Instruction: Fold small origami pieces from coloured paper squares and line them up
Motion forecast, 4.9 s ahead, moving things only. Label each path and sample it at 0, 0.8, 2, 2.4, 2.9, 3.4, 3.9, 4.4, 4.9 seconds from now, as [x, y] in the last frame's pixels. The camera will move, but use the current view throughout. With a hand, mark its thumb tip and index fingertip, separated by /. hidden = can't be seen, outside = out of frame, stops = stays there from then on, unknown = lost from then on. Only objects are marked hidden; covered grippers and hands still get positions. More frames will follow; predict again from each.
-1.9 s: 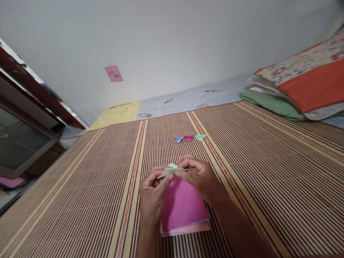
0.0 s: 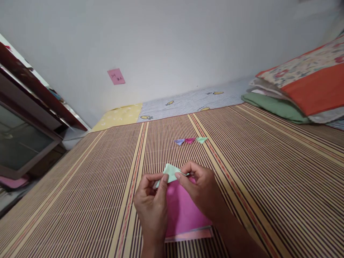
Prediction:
mint green origami paper: [171, 173] [171, 175] [170, 175] [174, 178] [175, 180] [177, 180] [179, 182] [180, 185] [181, 186]
left hand: [168, 175]/[164, 178] [171, 176]/[168, 175] [168, 174]/[166, 176] [177, 177]/[175, 180] [178, 176]/[174, 176] [176, 176]/[176, 176] [176, 177]/[178, 177] [176, 177]/[172, 179] [178, 178]/[176, 178]
right hand: [178, 173]/[183, 182] [178, 176]/[182, 183] [178, 175]/[179, 181] [181, 175]/[178, 174] [181, 174]/[182, 174] [179, 175]/[179, 175] [180, 176]/[182, 180] [179, 176]/[183, 181] [180, 178]/[178, 175]

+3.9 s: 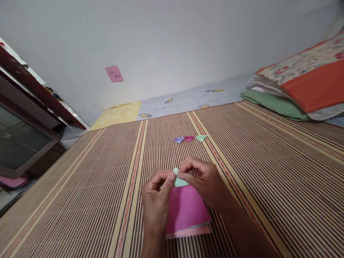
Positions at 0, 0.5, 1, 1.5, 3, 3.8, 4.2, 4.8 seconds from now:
mint green origami paper: [178, 180] [180, 182] [181, 184] [181, 179] [175, 176] [172, 175] [172, 174] [175, 172]
left hand: [175, 174]/[177, 175] [175, 174]/[171, 176] [177, 175]/[175, 176] [179, 175]/[173, 171] [174, 175]/[173, 179] [172, 172]/[165, 172] [169, 173]/[169, 166] [172, 171]/[166, 169]
right hand: [179, 174]/[181, 177] [178, 174]/[182, 178] [179, 175]/[177, 173] [182, 169]/[185, 175] [179, 179]/[187, 187] [183, 166]/[182, 171] [174, 177]/[177, 178] [180, 173]/[181, 178]

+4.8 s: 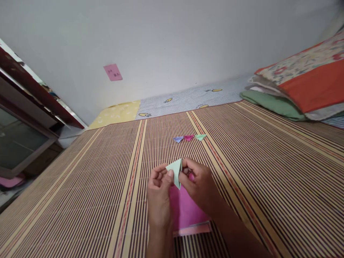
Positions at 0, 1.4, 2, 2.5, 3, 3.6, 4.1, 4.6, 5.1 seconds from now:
mint green origami paper: [175, 171] [173, 172] [175, 172] [181, 171] [178, 182] [175, 179] [175, 178] [182, 188] [185, 182]
left hand: [172, 170]/[165, 168] [172, 176]/[176, 177] [175, 177]/[179, 172] [181, 178]/[178, 163] [171, 169]/[181, 171] [171, 170]/[177, 167] [176, 172]/[184, 174] [184, 179]/[193, 190] [189, 181]/[194, 190]
right hand: [180, 172]/[181, 178] [174, 173]/[172, 176] [177, 171]/[173, 172] [179, 171]/[176, 168] [174, 173]/[171, 170] [178, 172]/[166, 168] [177, 169]/[173, 172] [177, 174]/[175, 181] [184, 168]/[185, 176]

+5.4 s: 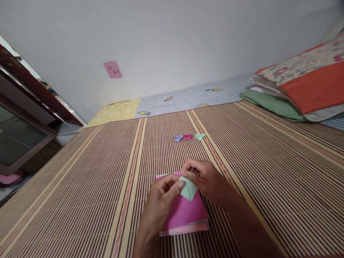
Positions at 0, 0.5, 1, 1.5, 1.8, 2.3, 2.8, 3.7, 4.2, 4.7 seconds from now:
mint green origami paper: [188, 188] [179, 182] [176, 180] [176, 180] [176, 182] [165, 175] [166, 171] [177, 182] [162, 174] [178, 168]
left hand: [185, 181]/[190, 189] [179, 177]/[176, 184] [175, 175]/[173, 177] [174, 174]/[170, 180] [173, 173]/[172, 178] [161, 169]/[159, 175] [158, 169]/[157, 174] [167, 172]/[168, 181] [152, 169]/[153, 176] [165, 170]/[165, 171]
right hand: [181, 172]/[184, 178] [181, 167]/[179, 171] [179, 172]/[181, 179] [177, 170]/[177, 177] [175, 173]/[179, 178] [169, 179]/[175, 185] [172, 172]/[178, 180] [175, 169]/[184, 184] [170, 177]/[174, 186] [175, 164]/[178, 169]

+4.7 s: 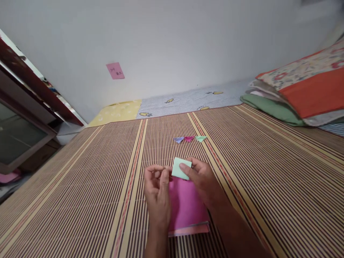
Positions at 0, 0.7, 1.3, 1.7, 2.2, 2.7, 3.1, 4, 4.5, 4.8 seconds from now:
mint green origami paper: [181, 168] [176, 170] [178, 175] [178, 175] [179, 175] [179, 175] [179, 176] [182, 174] [179, 179] [180, 182]
left hand: [169, 170]/[168, 171] [174, 177]/[172, 170] [176, 179]/[175, 176] [173, 176]/[173, 173] [173, 175]/[173, 167] [174, 173]/[171, 173] [173, 171]/[172, 174] [177, 172]/[174, 177] [174, 173]/[170, 173] [175, 175]/[173, 178]
right hand: [178, 165]/[181, 169] [185, 170]/[181, 163] [186, 174]/[185, 175] [182, 170]/[186, 176] [178, 170]/[179, 174] [180, 169]/[184, 175] [180, 168]/[182, 176] [181, 168]/[181, 172] [179, 175]/[180, 179] [178, 177]/[181, 182]

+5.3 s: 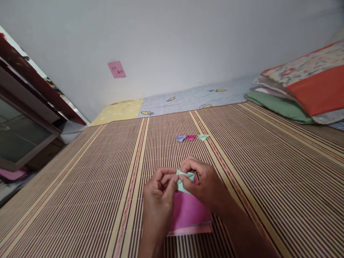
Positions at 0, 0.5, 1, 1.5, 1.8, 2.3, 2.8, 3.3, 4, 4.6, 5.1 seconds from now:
mint green origami paper: [184, 181] [181, 177] [184, 181] [185, 175] [187, 176] [180, 173] [180, 180] [179, 168] [180, 173] [175, 169] [173, 168]
left hand: [179, 175]/[178, 174] [174, 174]/[170, 166] [179, 173]/[174, 166] [184, 174]/[184, 181] [182, 172]/[185, 182] [174, 171]/[176, 176] [175, 174]/[176, 177] [175, 171]/[174, 177] [177, 172]/[173, 171] [171, 170]/[173, 170] [167, 172]/[167, 167]
right hand: [183, 175]/[186, 180] [182, 170]/[184, 179] [182, 167]/[182, 175] [186, 164]/[187, 171] [187, 163]/[189, 170] [180, 171]/[183, 176] [181, 172]/[183, 183] [182, 171]/[184, 176] [187, 171]/[190, 179] [182, 167]/[180, 172] [181, 169]/[180, 170]

